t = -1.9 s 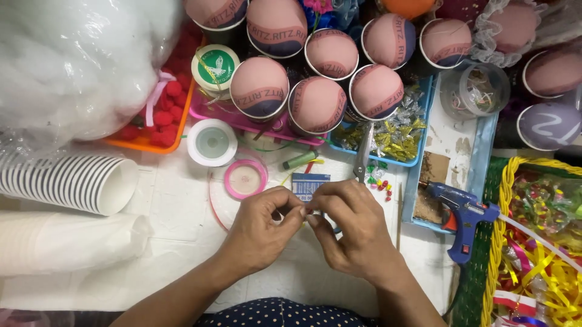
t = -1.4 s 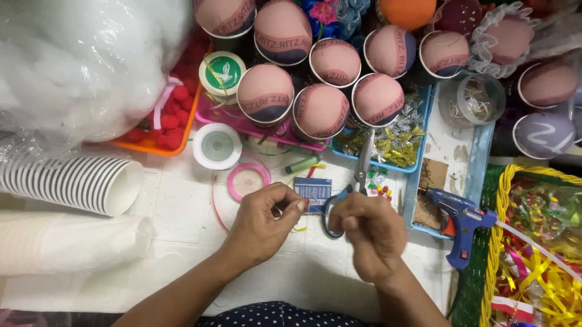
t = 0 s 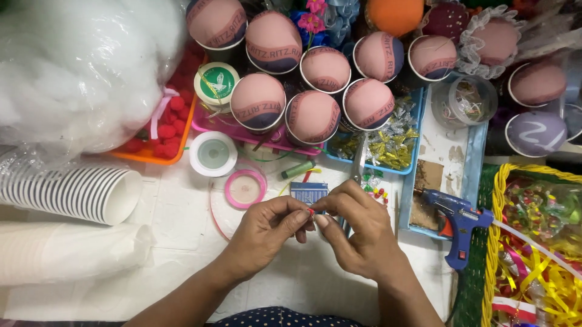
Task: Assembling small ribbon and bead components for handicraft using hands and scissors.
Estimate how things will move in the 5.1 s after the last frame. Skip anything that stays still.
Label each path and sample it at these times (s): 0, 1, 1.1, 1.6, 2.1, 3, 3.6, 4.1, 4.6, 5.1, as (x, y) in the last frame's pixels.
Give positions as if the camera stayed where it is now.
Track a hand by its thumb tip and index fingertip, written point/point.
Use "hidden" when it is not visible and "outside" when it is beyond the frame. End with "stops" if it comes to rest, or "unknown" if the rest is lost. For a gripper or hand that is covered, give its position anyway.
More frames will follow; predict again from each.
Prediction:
small red ribbon and bead piece: (311, 213) (308, 216) (306, 216) (310, 215) (304, 217) (306, 224) (306, 224) (305, 226) (306, 228) (307, 231)
sewing needle with thread: (315, 219) (314, 208) (314, 207) (379, 227) (315, 217) (313, 225) (313, 225) (313, 226) (315, 227) (316, 230)
left hand: (306, 214)/(311, 220) (303, 214)/(306, 224) (301, 213)/(306, 220) (306, 212)/(311, 219) (302, 216)/(307, 219) (303, 222)/(309, 220) (302, 222)/(308, 220) (303, 225)/(308, 222) (302, 225)/(307, 224) (303, 230)/(308, 230)
right hand: (320, 215)/(314, 208) (320, 219)/(310, 209) (335, 214)/(322, 203) (393, 225)/(380, 198) (327, 244)/(332, 231) (319, 234)/(314, 240) (320, 237)/(315, 239) (320, 237)/(315, 239) (320, 237)/(315, 240) (319, 239)/(317, 245)

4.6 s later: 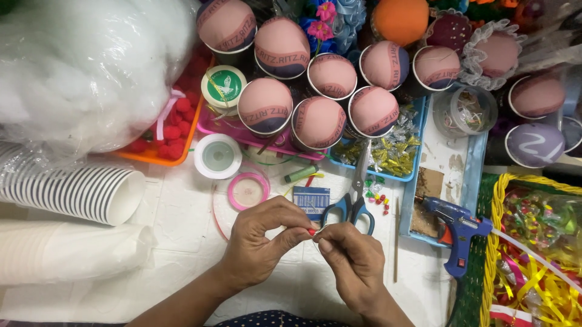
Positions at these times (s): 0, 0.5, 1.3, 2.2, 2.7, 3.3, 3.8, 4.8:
sewing needle with thread: (319, 232) (320, 235) (318, 228) (323, 222) (356, 203) (409, 173) (321, 222) (325, 238)
left hand: (308, 229)/(313, 228) (309, 235)/(314, 235) (311, 226)/(314, 223) (313, 225)/(314, 226) (314, 234)/(311, 241) (314, 233)/(312, 238) (308, 223)/(308, 230) (312, 233)/(307, 247)
right hand: (324, 242)/(319, 244) (323, 244)/(321, 249) (325, 235)/(316, 233) (330, 220)/(321, 211) (308, 195)/(316, 207) (419, 147)/(412, 161) (340, 216)/(334, 219) (334, 233)/(327, 233)

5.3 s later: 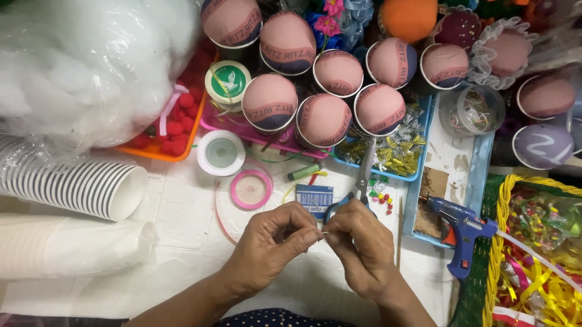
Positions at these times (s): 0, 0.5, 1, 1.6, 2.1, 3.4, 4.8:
small red ribbon and bead piece: (319, 233) (318, 229) (320, 228) (320, 228) (321, 225) (309, 240) (308, 239)
sewing needle with thread: (325, 233) (324, 230) (325, 228) hidden hidden hidden (313, 236)
left hand: (316, 233)/(311, 244) (317, 231)/(317, 237) (320, 230)/(319, 239) (317, 229)/(317, 234) (321, 229)/(318, 235) (309, 240)/(314, 242) (303, 239)/(312, 246)
right hand: (332, 232)/(327, 235) (330, 230)/(328, 234) (332, 228)/(328, 232) (329, 226)/(334, 240) (330, 222)/(332, 236) (304, 212)/(313, 219) (326, 238)/(317, 236)

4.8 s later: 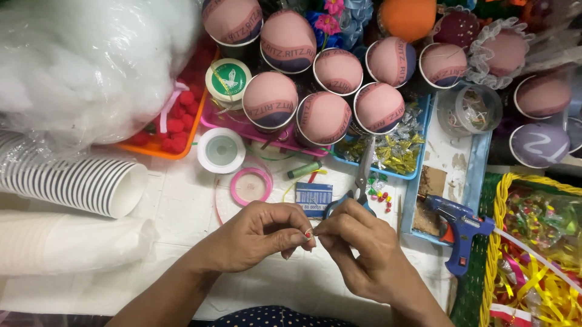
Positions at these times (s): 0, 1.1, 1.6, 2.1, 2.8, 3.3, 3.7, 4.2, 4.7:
small red ribbon and bead piece: (308, 235) (311, 238) (310, 239) (311, 239) (318, 234) (330, 224) (334, 229) (336, 195) (328, 172)
sewing needle with thread: (314, 233) hidden hidden (361, 182) (408, 182) (358, 213) (351, 215) (377, 178) hidden
left hand: (303, 235)/(312, 242) (310, 235)/(311, 243) (310, 239)/(310, 245) (310, 241)/(313, 246) (316, 237)/(317, 240) (328, 225)/(331, 227) (334, 231)/(336, 232) (334, 199)/(338, 199) (318, 151)/(321, 154)
right hand: (327, 234)/(317, 232) (323, 224)/(306, 208) (316, 223)/(315, 234) (363, 181)/(361, 190) (407, 183)/(402, 187) (365, 210)/(355, 212) (358, 211)/(350, 213) (386, 168)/(371, 170) (343, 126)/(344, 118)

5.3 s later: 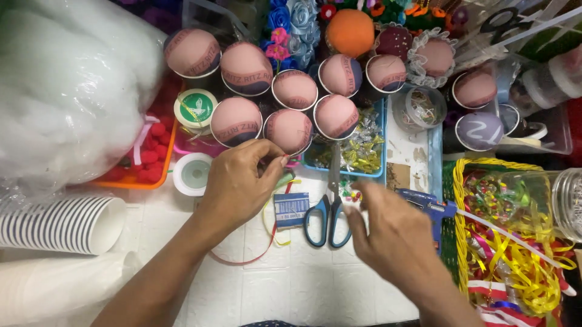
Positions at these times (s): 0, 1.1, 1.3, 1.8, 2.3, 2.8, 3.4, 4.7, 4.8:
blue-handled scissors: (333, 188) (361, 219) (347, 221) (328, 221) (325, 213) (323, 212) (322, 210) (333, 189) (333, 189)
small red ribbon and bead piece: (288, 158) (305, 156) (309, 159) (307, 155) (307, 157) (305, 155) (304, 155) (338, 202) (340, 202)
left hand: (283, 160)/(282, 163) (301, 156)/(301, 160) (306, 160)/(305, 167) (302, 156)/(304, 161) (305, 157)/(302, 167) (303, 156)/(299, 166) (299, 157)/(303, 162) (336, 202)/(325, 201) (340, 202)/(327, 201)
right hand: (348, 204)/(354, 189) (368, 257)/(370, 226) (352, 273)/(354, 238) (332, 257)/(316, 254) (327, 247)/(318, 250) (323, 246)/(318, 249) (324, 248)/(312, 249) (346, 205)/(339, 203) (347, 203)/(341, 203)

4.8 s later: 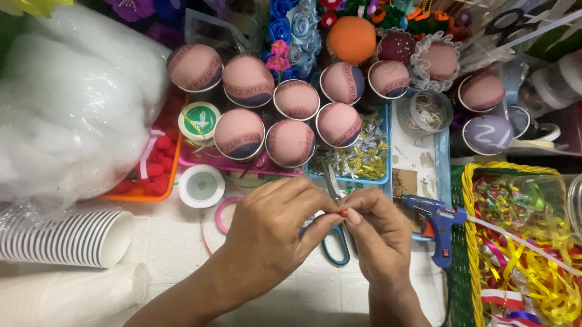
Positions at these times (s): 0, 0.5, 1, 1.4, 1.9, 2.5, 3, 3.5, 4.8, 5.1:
small red ribbon and bead piece: (343, 213) (350, 213) (391, 200) hidden hidden hidden hidden hidden hidden hidden
sewing needle with thread: (306, 141) (306, 141) (306, 141) (306, 141) (306, 141) hidden hidden (318, 157) (319, 165) (318, 177)
left hand: (343, 214)/(330, 213) (349, 212)/(337, 204) (301, 181)/(318, 168) (300, 186)/(318, 187) (310, 186)/(314, 181) (289, 204)/(289, 195) (291, 157)/(293, 147) (313, 174)/(307, 173) (322, 175)/(324, 168) (315, 169)/(320, 170)
right hand: (351, 214)/(344, 213) (356, 213)/(351, 215) (392, 203)/(394, 204) (395, 204)/(393, 196) (339, 245)/(351, 218) (332, 239)/(341, 212) (334, 166)/(329, 154) (332, 141)/(320, 145) (319, 187)/(319, 192) (318, 195)/(316, 198)

